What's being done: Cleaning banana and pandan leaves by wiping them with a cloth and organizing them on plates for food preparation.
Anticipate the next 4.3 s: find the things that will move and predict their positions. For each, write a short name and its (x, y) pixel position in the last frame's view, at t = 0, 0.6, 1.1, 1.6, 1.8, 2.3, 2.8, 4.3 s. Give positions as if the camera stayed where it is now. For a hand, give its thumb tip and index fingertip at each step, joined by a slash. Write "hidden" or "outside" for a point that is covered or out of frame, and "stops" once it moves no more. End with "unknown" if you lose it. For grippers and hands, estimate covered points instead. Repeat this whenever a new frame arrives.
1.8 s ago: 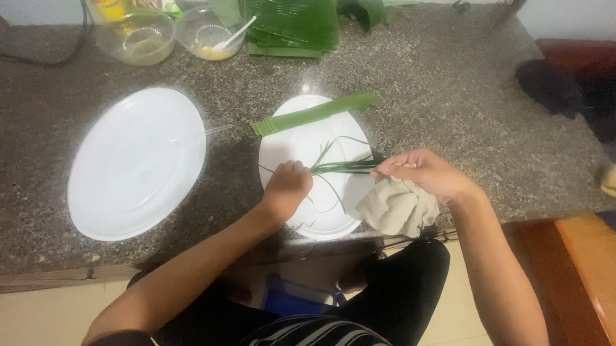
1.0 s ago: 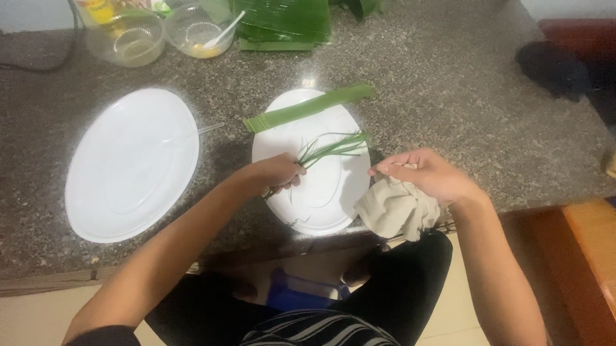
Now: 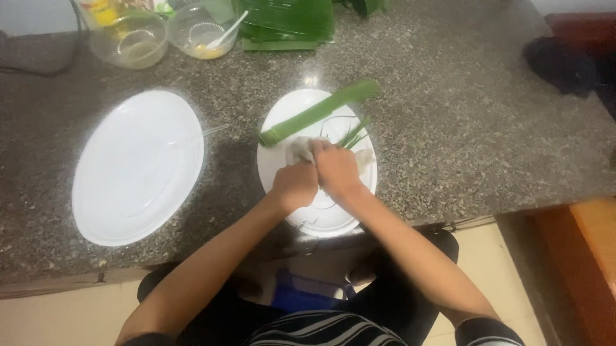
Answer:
beige wiping cloth: (318, 152) (315, 158) (311, 166) (385, 219) (381, 243) (372, 249) (377, 255) (388, 253)
bunch of thin green leaf strips: (337, 147) (293, 180) (204, 181) (374, 91) (350, 140) (350, 143) (337, 141) (335, 144)
left hand: (310, 180)/(308, 189) (265, 197)/(265, 200) (201, 182)/(195, 216) (347, 113)/(350, 107) (323, 147)/(332, 146) (314, 154)/(325, 165) (312, 141)/(315, 153) (292, 257)/(282, 257)
right hand: (318, 163)/(316, 151) (314, 160)/(313, 155) (316, 140)/(318, 154) (401, 195)/(400, 198) (393, 218)/(393, 223) (384, 228)/(385, 235) (389, 233)/(387, 239) (402, 232)/(399, 240)

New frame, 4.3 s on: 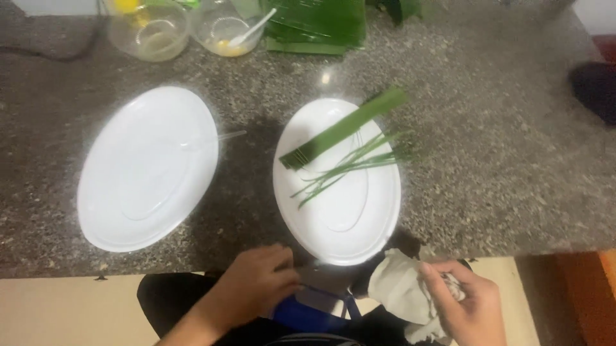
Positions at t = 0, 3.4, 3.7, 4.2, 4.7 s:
beige wiping cloth: (406, 291) hidden (453, 301) (452, 280) (411, 280)
single thin green leaf strip: hidden (399, 94) (364, 189) (364, 183) (333, 194)
left hand: (301, 284)/(290, 283) (402, 25)/(402, 41) (344, 179)/(347, 181) (347, 172)/(345, 173) (317, 201)/(318, 198)

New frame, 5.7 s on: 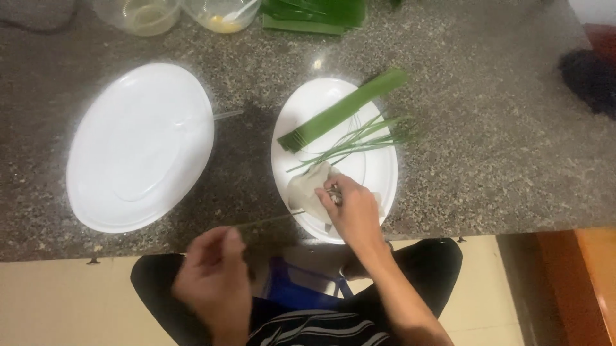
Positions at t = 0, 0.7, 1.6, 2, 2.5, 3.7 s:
beige wiping cloth: (313, 192) (432, 195) (327, 206) (331, 213) (373, 250) hidden
large square banana leaf: (314, 12) (314, 12) (314, 12) (314, 12) (314, 12) outside
single thin green leaf strip: (271, 219) (381, 226) hidden hidden hidden hidden
left hand: (233, 232)/(230, 229) (361, 253)/(366, 255) (309, 239)/(315, 226) (304, 105)/(306, 106) (329, 162)/(321, 173) (301, 2)/(300, 1)
right hand: (316, 192)/(325, 190) (450, 182)/(453, 188) (332, 206)/(336, 205) (337, 211)/(344, 211) (377, 246)/(381, 245) (359, 19)/(362, 18)

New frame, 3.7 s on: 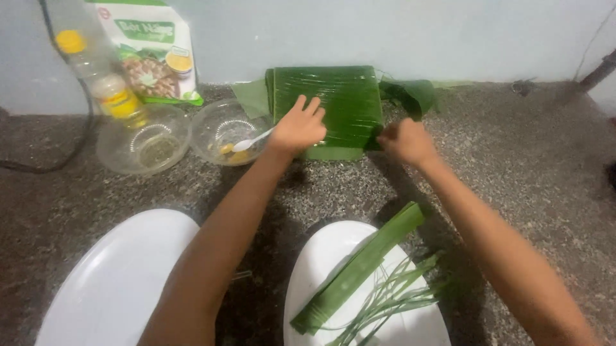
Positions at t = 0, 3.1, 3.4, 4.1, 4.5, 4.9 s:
large square banana leaf: (325, 106) hidden (588, 188) hidden hidden hidden
dark green banana leaf sheet: hidden (319, 104) (316, 89) (369, 139) stops
left hand: (315, 130)/(314, 130) (402, 126)/(383, 110) (396, 91)/(369, 82) outside outside/(578, 323) unknown

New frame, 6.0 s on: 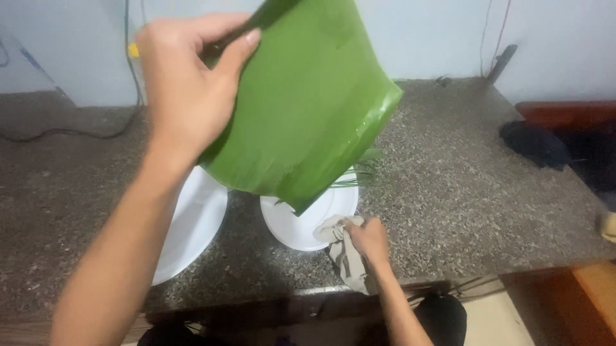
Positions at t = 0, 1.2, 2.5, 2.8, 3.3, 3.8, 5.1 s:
beige wiping cloth: (344, 248) (588, 187) (396, 224) (393, 219) (418, 186) (452, 177) (429, 180)
white oval plate: (309, 197) (294, 192) stops
large square banana leaf: (298, 106) (471, 141) (449, 235) (443, 237) (434, 248) (431, 232) (421, 218)
left hand: (255, 32)/(260, 7) (419, 121)/(411, 121) (373, 248)/(364, 233) (381, 244)/(372, 241) (380, 242)/(372, 243) (375, 220)/(366, 218) (383, 248)/(374, 229)
right hand: (343, 222)/(353, 230) (566, 175)/(584, 186) (377, 240)/(370, 228) (376, 229)/(373, 218) (404, 191)/(403, 175) (439, 187)/(444, 169) (424, 181)/(416, 178)

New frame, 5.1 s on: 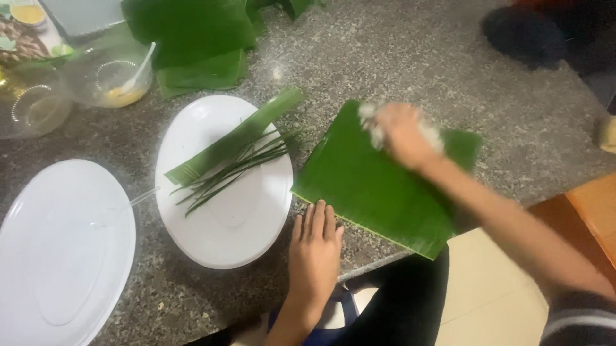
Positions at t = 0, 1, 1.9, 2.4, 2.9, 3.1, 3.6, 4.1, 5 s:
beige wiping cloth: (390, 127) (435, 170) (534, 256) (478, 239) (422, 222) (399, 215) (359, 192) (426, 138) (378, 238)
large square banana leaf: (385, 180) (386, 177) (386, 188) (488, 198) (410, 231) (408, 231) (411, 225) (406, 225) (410, 211)
left hand: (343, 230)/(328, 210) (363, 245)/(357, 209) (387, 257)/(405, 247) (379, 268)/(420, 266) (341, 205)/(325, 200) (347, 215)/(331, 191) (355, 217)/(325, 189) stops
right hand: (385, 126)/(375, 123) (425, 169)/(417, 172) (564, 233)/(569, 228) unknown

